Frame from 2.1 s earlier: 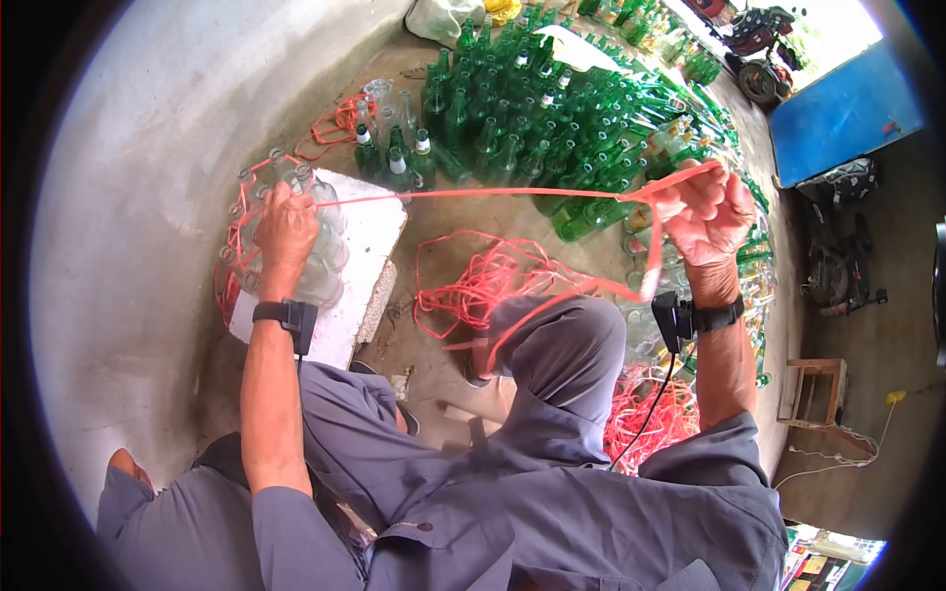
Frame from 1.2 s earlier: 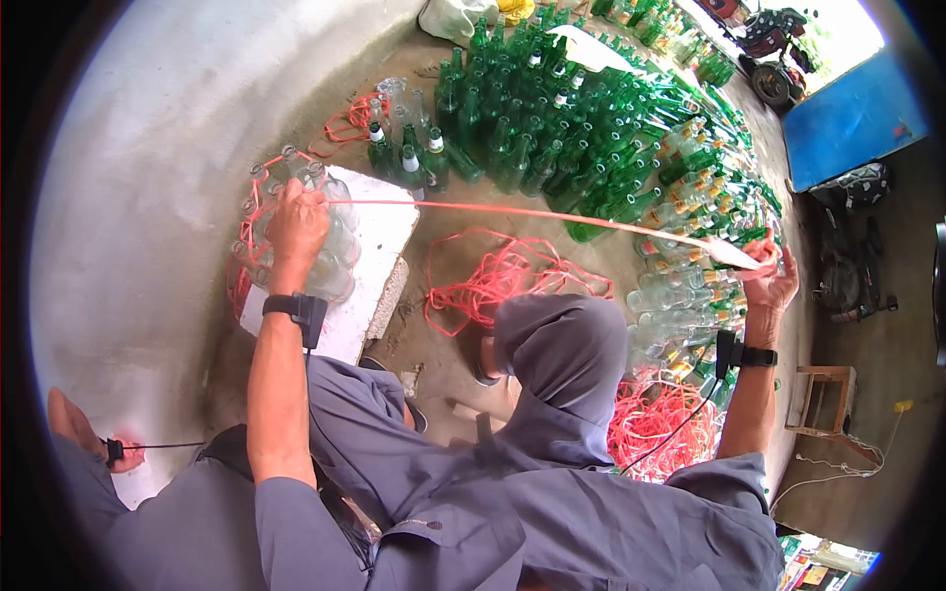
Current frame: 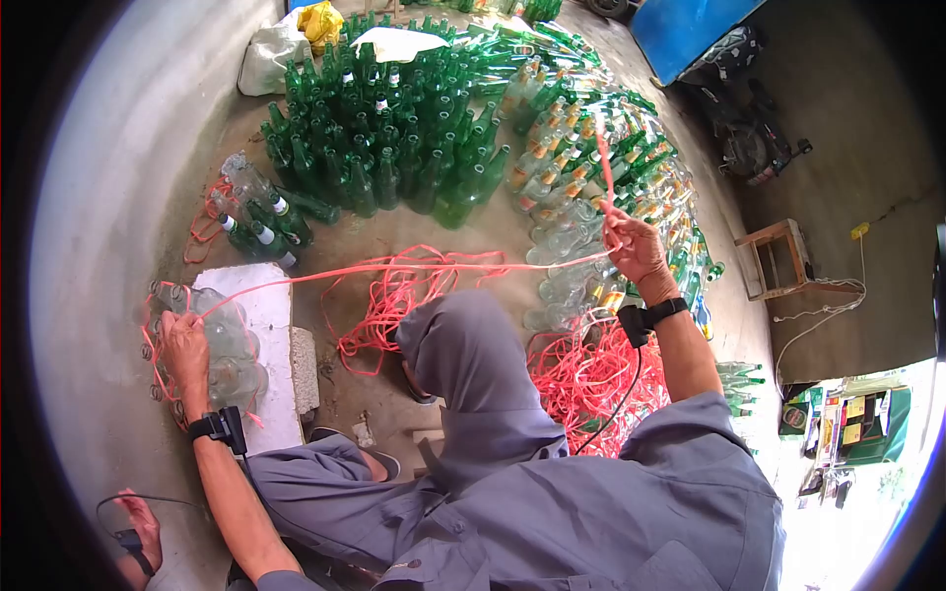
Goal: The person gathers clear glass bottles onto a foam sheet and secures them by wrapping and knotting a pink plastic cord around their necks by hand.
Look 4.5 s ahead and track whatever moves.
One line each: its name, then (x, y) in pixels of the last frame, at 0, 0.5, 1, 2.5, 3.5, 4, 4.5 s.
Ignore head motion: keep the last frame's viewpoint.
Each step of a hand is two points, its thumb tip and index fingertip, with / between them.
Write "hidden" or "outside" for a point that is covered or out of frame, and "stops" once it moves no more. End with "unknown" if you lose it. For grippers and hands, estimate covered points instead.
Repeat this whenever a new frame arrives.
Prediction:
pink plastic cord: (436, 266) (381, 267) (360, 285) (451, 269) (365, 217) (364, 219) (379, 199)
right hand: (620, 217)/(607, 200) (494, 242)/(461, 203) (488, 278)/(475, 267) (626, 222)/(616, 227) (431, 189)/(413, 227) (420, 214)/(434, 227) (482, 156)/(463, 153)

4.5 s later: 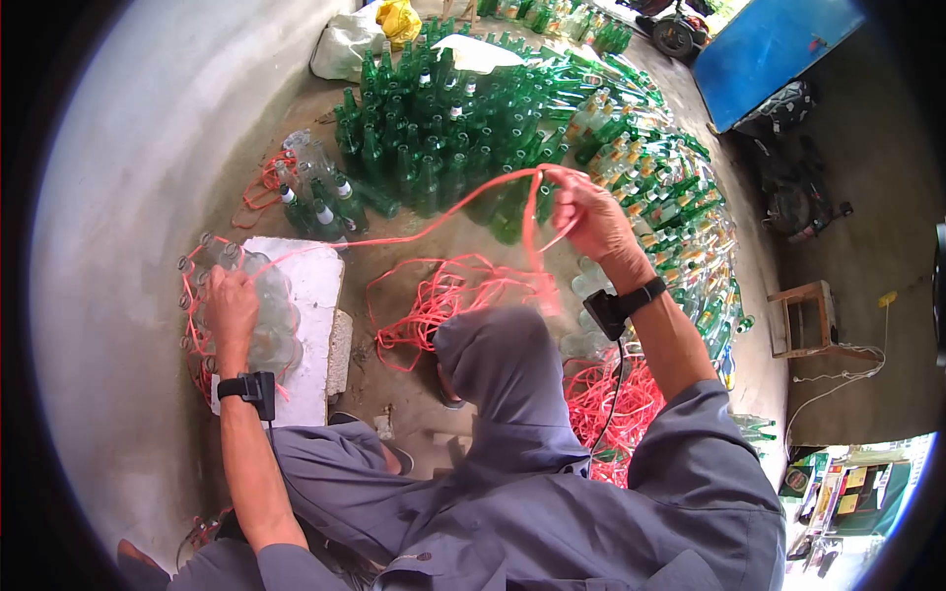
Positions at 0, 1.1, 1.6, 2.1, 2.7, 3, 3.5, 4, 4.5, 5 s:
pink plastic cord: (466, 201) (485, 308) (479, 364) (449, 341) (418, 359) (361, 357) (338, 328) (334, 322) (351, 314) (342, 295)
left hand: (246, 285)/(243, 285) (244, 282)/(241, 283) (244, 282)/(240, 283) (247, 284)/(244, 281) (248, 283)/(246, 283) (249, 285)/(246, 283) (239, 287)/(229, 264) (234, 287)/(217, 263) (232, 286)/(211, 268) (230, 286)/(213, 270)
right hand: (569, 180)/(551, 174) (574, 428)/(562, 415) (663, 387)/(662, 387) (674, 361)/(682, 353) (275, 287)/(267, 256) (262, 279)/(272, 281) (270, 261)/(269, 266) (264, 251)/(269, 257) (255, 245)/(263, 247) (216, 238)/(224, 235)

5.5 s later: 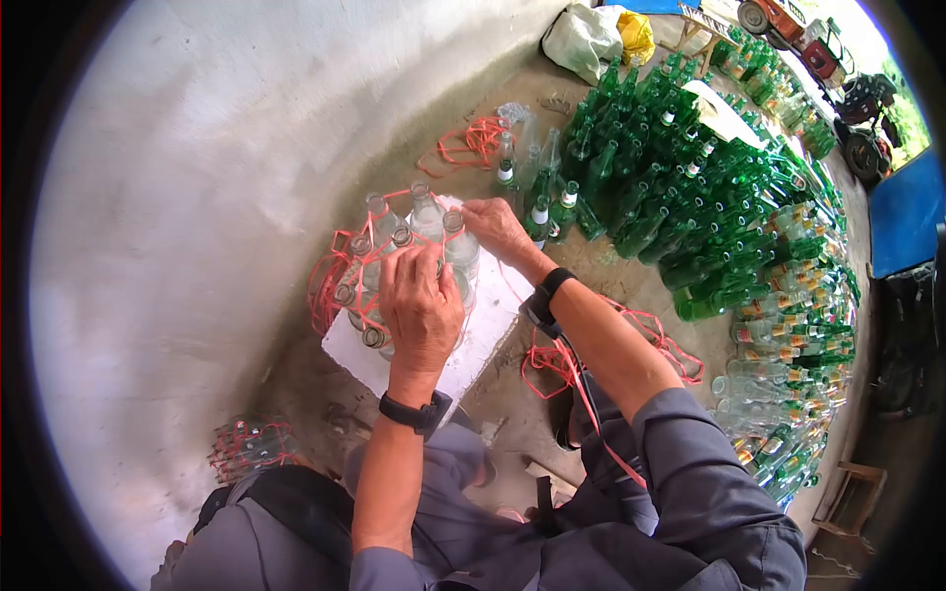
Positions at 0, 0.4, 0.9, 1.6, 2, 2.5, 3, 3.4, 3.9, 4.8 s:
pink plastic cord: (571, 366) (543, 364) (514, 371) (525, 363) (528, 350) (536, 343) (560, 332) (551, 331) (544, 337) (558, 352)
left hand: (447, 277)/(437, 251) (421, 324)/(374, 304) (365, 290)/(340, 268) (445, 288)/(451, 275) (447, 268)/(454, 255) (446, 269)/(451, 259) (429, 277)/(426, 264) (389, 253)/(394, 249) (398, 237)/(404, 231) (470, 291)/(453, 242)
right hand: (455, 212)/(465, 224) (453, 212)/(460, 222) (473, 254)/(474, 268) (466, 268)/(465, 284) (453, 267)/(472, 290) (461, 270)/(476, 287) (479, 275)/(484, 290) (472, 278)/(471, 288) (473, 276)/(478, 288) (496, 270)/(509, 277)

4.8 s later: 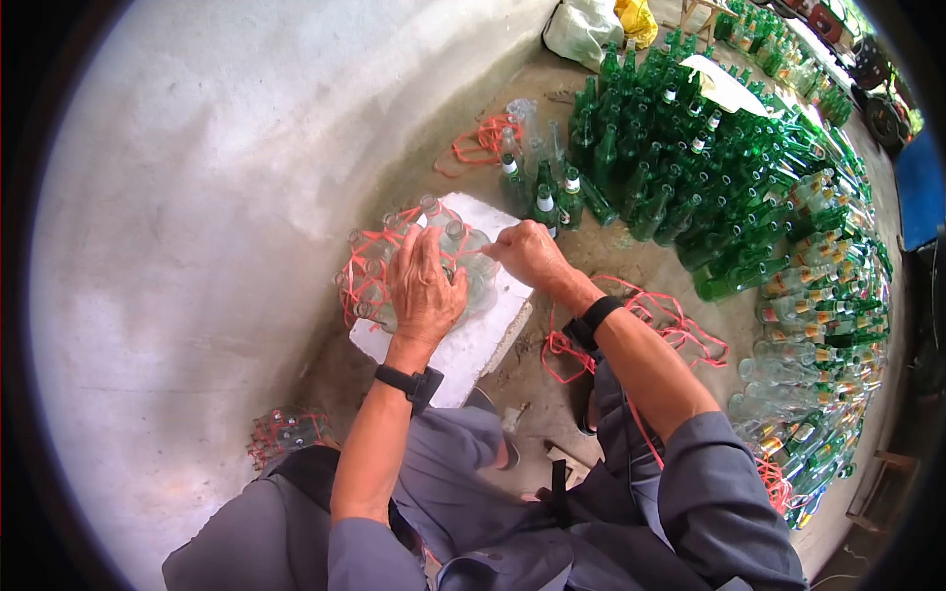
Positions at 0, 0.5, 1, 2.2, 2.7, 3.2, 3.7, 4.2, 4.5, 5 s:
pink plastic cord: (550, 328) (532, 308) (514, 299) (575, 319) (460, 272) (449, 275) (436, 277) (432, 274) stops
left hand: (461, 273)/(440, 230) (454, 271)/(427, 222) (449, 269)/(432, 226) (421, 293)/(435, 268) (435, 285)/(454, 265) (431, 281)/(440, 264) (403, 287)/(402, 275) (394, 278)/(392, 270) (391, 272)/(393, 262) (389, 271)/(394, 261)
right hand: (485, 253)/(500, 259) (486, 243)/(493, 240) (447, 216)/(458, 214) (466, 273)/(465, 275) (449, 272)/(474, 278) (458, 271)/(472, 274) (460, 273)/(472, 278) (456, 273)/(461, 272) (456, 273)/(464, 279) (453, 271)/(465, 282)

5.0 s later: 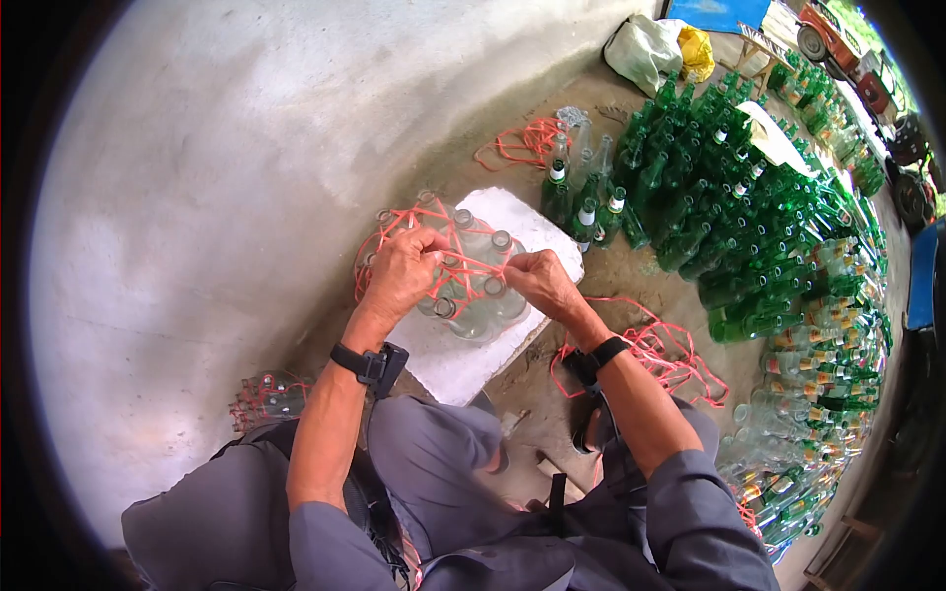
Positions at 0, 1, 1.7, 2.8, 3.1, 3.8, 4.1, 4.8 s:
pink plastic cord: (476, 264) (478, 265) (481, 261) (570, 330) (563, 322) (552, 325) (555, 324) (541, 312)
left hand: (432, 256)/(439, 247) (431, 254)/(441, 245) (439, 245)/(444, 242) (507, 287)/(476, 235) (503, 286)/(480, 242) (504, 288)/(493, 263) (507, 289)/(492, 266) (500, 282)/(485, 262)
right hand: (499, 270)/(507, 283) (499, 271)/(508, 286) (499, 269)/(506, 284) (518, 272)/(524, 276) (520, 256)/(535, 260) (524, 271)/(535, 275) (527, 266)/(539, 271) (510, 252)/(517, 255)

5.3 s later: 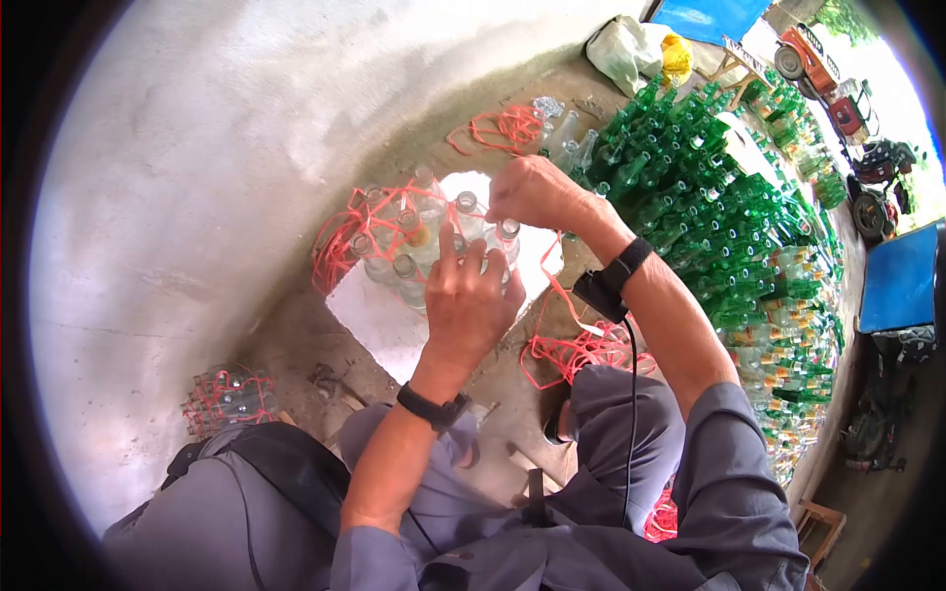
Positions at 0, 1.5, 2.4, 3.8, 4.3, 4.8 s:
pink plastic cord: (553, 278) hidden (538, 291) (588, 308) (569, 339) (580, 327)
bundle of clear glass bottles: (438, 241) (428, 250) (448, 260) (468, 244) (474, 256) (476, 248)
left hand: (508, 272)/(494, 256) (506, 289)/(494, 269) (393, 226)/(360, 217) (412, 193)/(403, 185) (492, 291)/(452, 231) (489, 292)/(452, 234)

